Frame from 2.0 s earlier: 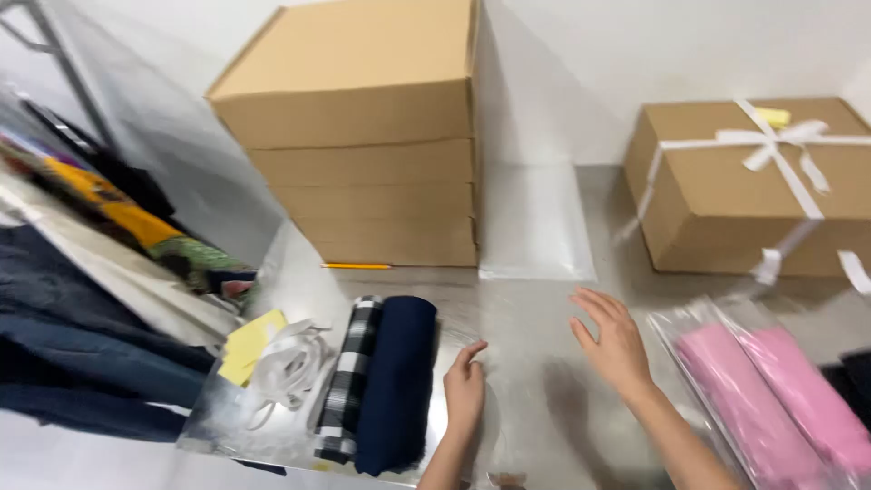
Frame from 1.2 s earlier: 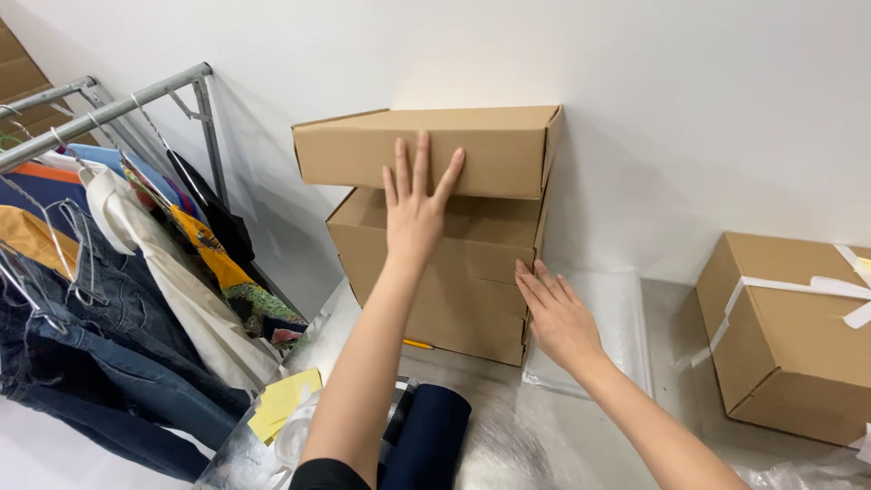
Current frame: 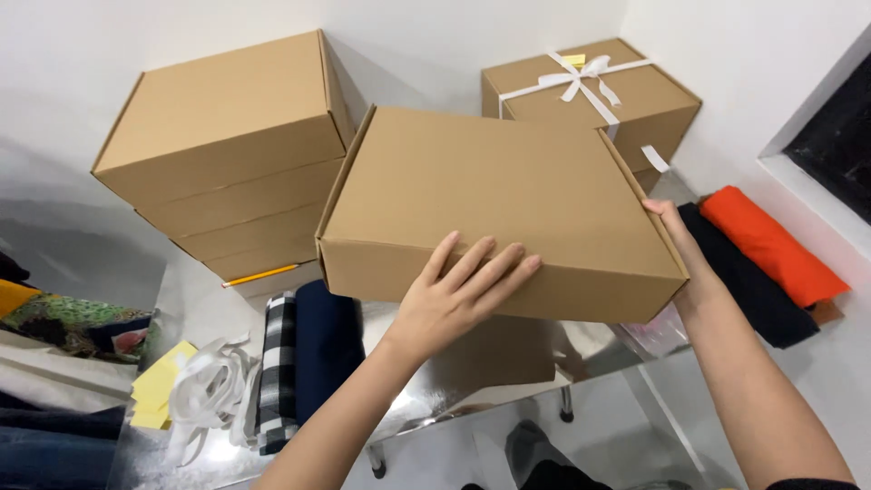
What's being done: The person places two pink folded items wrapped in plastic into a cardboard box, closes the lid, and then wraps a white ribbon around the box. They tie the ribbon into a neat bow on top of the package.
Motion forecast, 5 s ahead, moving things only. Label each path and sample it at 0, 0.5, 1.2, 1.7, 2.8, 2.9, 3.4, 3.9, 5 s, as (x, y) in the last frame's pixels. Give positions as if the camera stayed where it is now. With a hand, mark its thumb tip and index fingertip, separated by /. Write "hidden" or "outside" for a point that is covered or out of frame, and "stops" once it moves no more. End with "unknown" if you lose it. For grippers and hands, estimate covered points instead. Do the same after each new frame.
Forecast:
brown cardboard mailer box: (497, 211) (490, 299) (485, 313) (472, 276) (455, 276) (455, 276) (451, 274) (449, 273) (448, 264)
pink rolled garment in plastic bag: (656, 327) (656, 327) (656, 327) (656, 327) (595, 248) (593, 248) (588, 261) (585, 270) (454, 290)
left hand: (488, 279)/(532, 262) (485, 374)/(514, 351) (490, 322)/(504, 297) (398, 166)/(433, 134) (465, 333)/(451, 310) (465, 332)/(450, 309) (457, 333)/(443, 312) (382, 324)/(375, 308) (365, 355)/(344, 315)
right hand: (631, 187)/(612, 192) (599, 268)/(595, 271) (569, 287)/(566, 268) (565, 281)/(562, 259) (597, 263)/(619, 259) (593, 263)/(614, 259) (585, 278)/(609, 262) (581, 281)/(608, 263) (471, 301)/(461, 270)

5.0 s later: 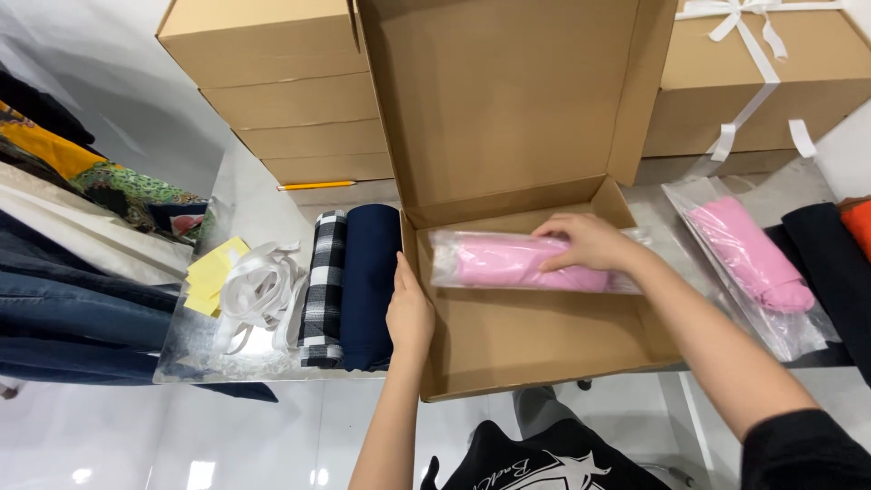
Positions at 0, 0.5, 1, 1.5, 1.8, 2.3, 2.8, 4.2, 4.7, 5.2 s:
brown cardboard mailer box: (517, 225) (512, 227) (512, 233) (512, 232) (516, 235) (512, 229) (514, 227) (532, 199) (536, 255) (529, 258)
pink rolled garment in plastic bag: (528, 261) (507, 265) (510, 262) (510, 262) (510, 262) (510, 262) (510, 262) (510, 262) hidden hidden
pink rolled garment in plastic bag: (751, 253) (751, 253) (736, 250) (709, 274) (714, 281) (700, 158) (520, 314) (511, 265) hidden hidden
left hand: (411, 300)/(396, 255) (411, 301)/(399, 257) (428, 290)/(430, 264) (432, 292)/(433, 273) (430, 291)/(431, 268) (403, 283)/(398, 262) (403, 283)/(399, 262) (400, 232)/(404, 221) (379, 256)/(391, 248) (423, 288)/(400, 268)
right hand: (540, 275)/(535, 237) (540, 249)/(534, 231) (757, 259)/(779, 249) (709, 293)/(750, 285) (708, 293)/(752, 293) (694, 235)/(708, 182) (548, 331)/(530, 294) (661, 191)/(655, 177) (674, 334)/(668, 319) (687, 317)/(689, 299)

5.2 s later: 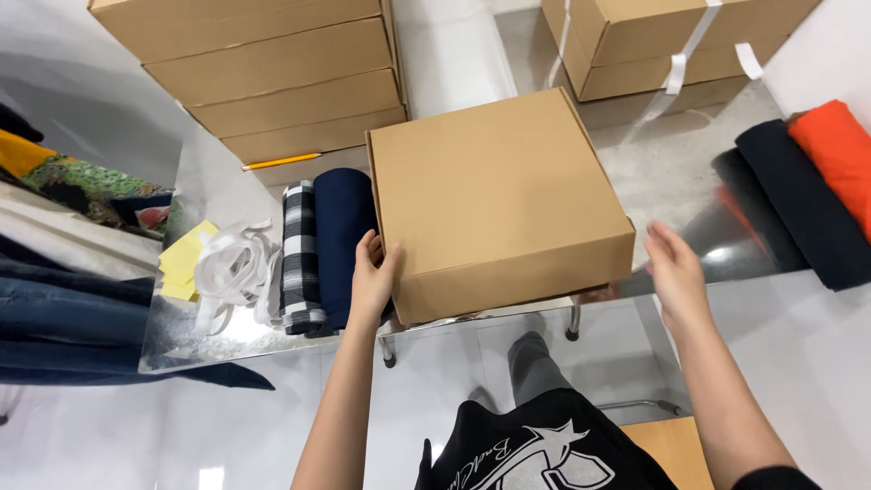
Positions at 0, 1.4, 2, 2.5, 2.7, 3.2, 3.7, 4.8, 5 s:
brown cardboard mailer box: (497, 204) (522, 232) (534, 134) (501, 99) (500, 94) (498, 90) (500, 89) (534, 127) (538, 187)
left hand: (396, 246)/(373, 232) (357, 299)/(385, 271) (351, 163)/(346, 150) (355, 102)/(336, 98) (349, 104)/(333, 99) (349, 101)/(329, 85) (305, 54)/(297, 9) (367, 156)/(335, 120) (386, 244)/(357, 211)
right hand: (650, 241)/(651, 224) (679, 243)/(668, 226) (770, 84)/(728, 54) (637, 36)/outside (642, 38)/outside (644, 37)/outside (647, 32)/outside (711, 105)/(727, 63) (691, 191)/(709, 165)

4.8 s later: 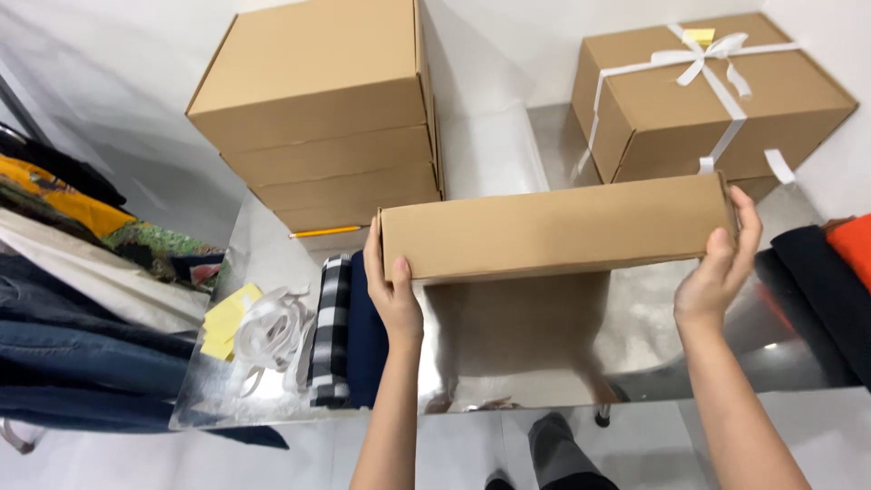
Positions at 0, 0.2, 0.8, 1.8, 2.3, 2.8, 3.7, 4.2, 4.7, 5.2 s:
brown cardboard mailer box: (555, 229) (558, 281) (526, 295) (524, 302) stops
white ribbon: (275, 331) (275, 331) (275, 331) (254, 340) (280, 422) outside outside outside outside outside
left hand: (398, 257)/(374, 222) (409, 336)/(385, 301) (433, 364)/(404, 339) (273, 384)/(272, 375) (238, 436)/(234, 418) outside outside outside outside outside
right hand: (723, 232)/(737, 194) (711, 304)/(728, 278) (569, 339)/(588, 311) (424, 331)/(425, 313) (419, 346)/(416, 331) outside/(543, 487) outside outside outside outside

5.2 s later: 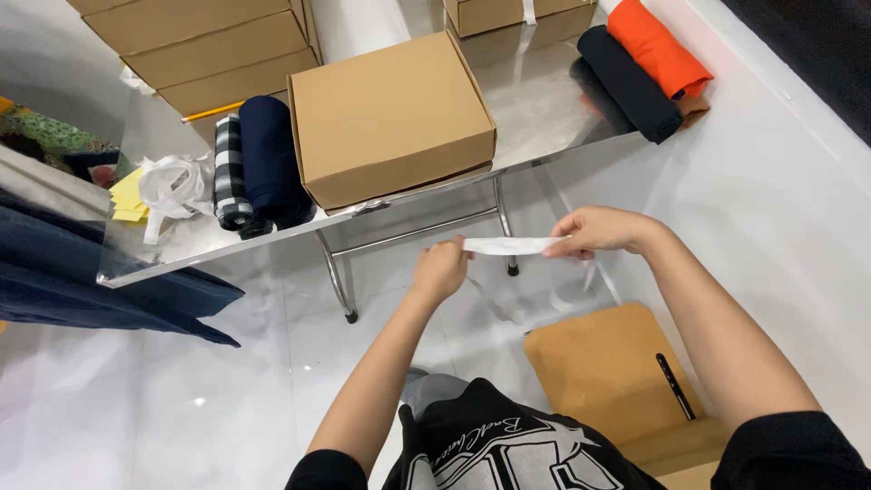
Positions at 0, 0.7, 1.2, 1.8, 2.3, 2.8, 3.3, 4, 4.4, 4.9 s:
white ribbon: (510, 246) (503, 234) (496, 190) (479, 217) (473, 207) (504, 178) (496, 202) (479, 223) (464, 200) (427, 181)
left hand: (466, 250)/(464, 256) (486, 299)/(476, 274) (501, 236)/(509, 248) (430, 211)/(442, 210) (397, 229)/(402, 225) (472, 201)/(467, 152) (482, 204)/(480, 195) (450, 217)/(447, 216) (397, 212)/(388, 230) (397, 201)/(404, 216)
right hand: (547, 256)/(547, 256) (526, 217)/(533, 205) (515, 206)/(510, 159) (527, 227)/(533, 227) (550, 193)/(540, 176) (496, 157)/(479, 139) (488, 202)/(482, 196) (495, 239)/(514, 247) (538, 204)/(518, 203) (453, 179)/(463, 188)

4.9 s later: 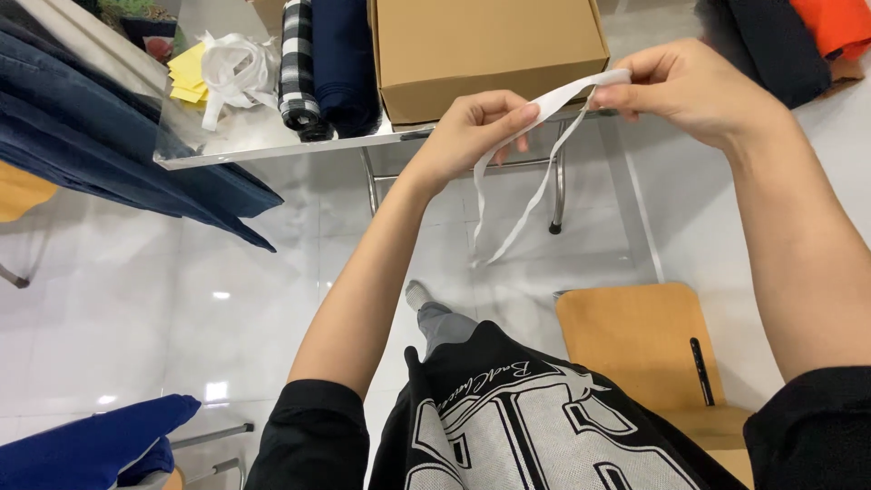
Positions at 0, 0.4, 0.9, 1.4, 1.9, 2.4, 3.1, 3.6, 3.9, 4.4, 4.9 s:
brown cardboard mailer box: (487, 44) (487, 44) (487, 44) (487, 44) (487, 44) (487, 44) (487, 44) (487, 44) (487, 44) (487, 44) (519, 37)
white ribbon: (569, 93) (549, 99) (587, 105) (584, 138) (586, 150) (542, 118) (494, 39) (491, 16) outside outside (514, 26)
left hand: (535, 110)/(533, 131) (503, 102)/(491, 127) (538, 124)/(523, 149) (541, 141)/(528, 159) (528, 149)/(516, 163) (443, 127)/(425, 144) (368, 36)/(364, 49) (369, 34)/(368, 41) (395, 19)/(391, 27) (397, 16)/(400, 28) (402, 35)/(407, 44)
right hand: (594, 98)/(601, 111) (591, 108)/(606, 115) (637, 81)/(641, 92) (628, 128)/(635, 133) (639, 144)/(653, 155) (636, 103)/(644, 114) (614, 32)/(616, 46) outside/(606, 10) outside outside (620, 12)/(616, 16)

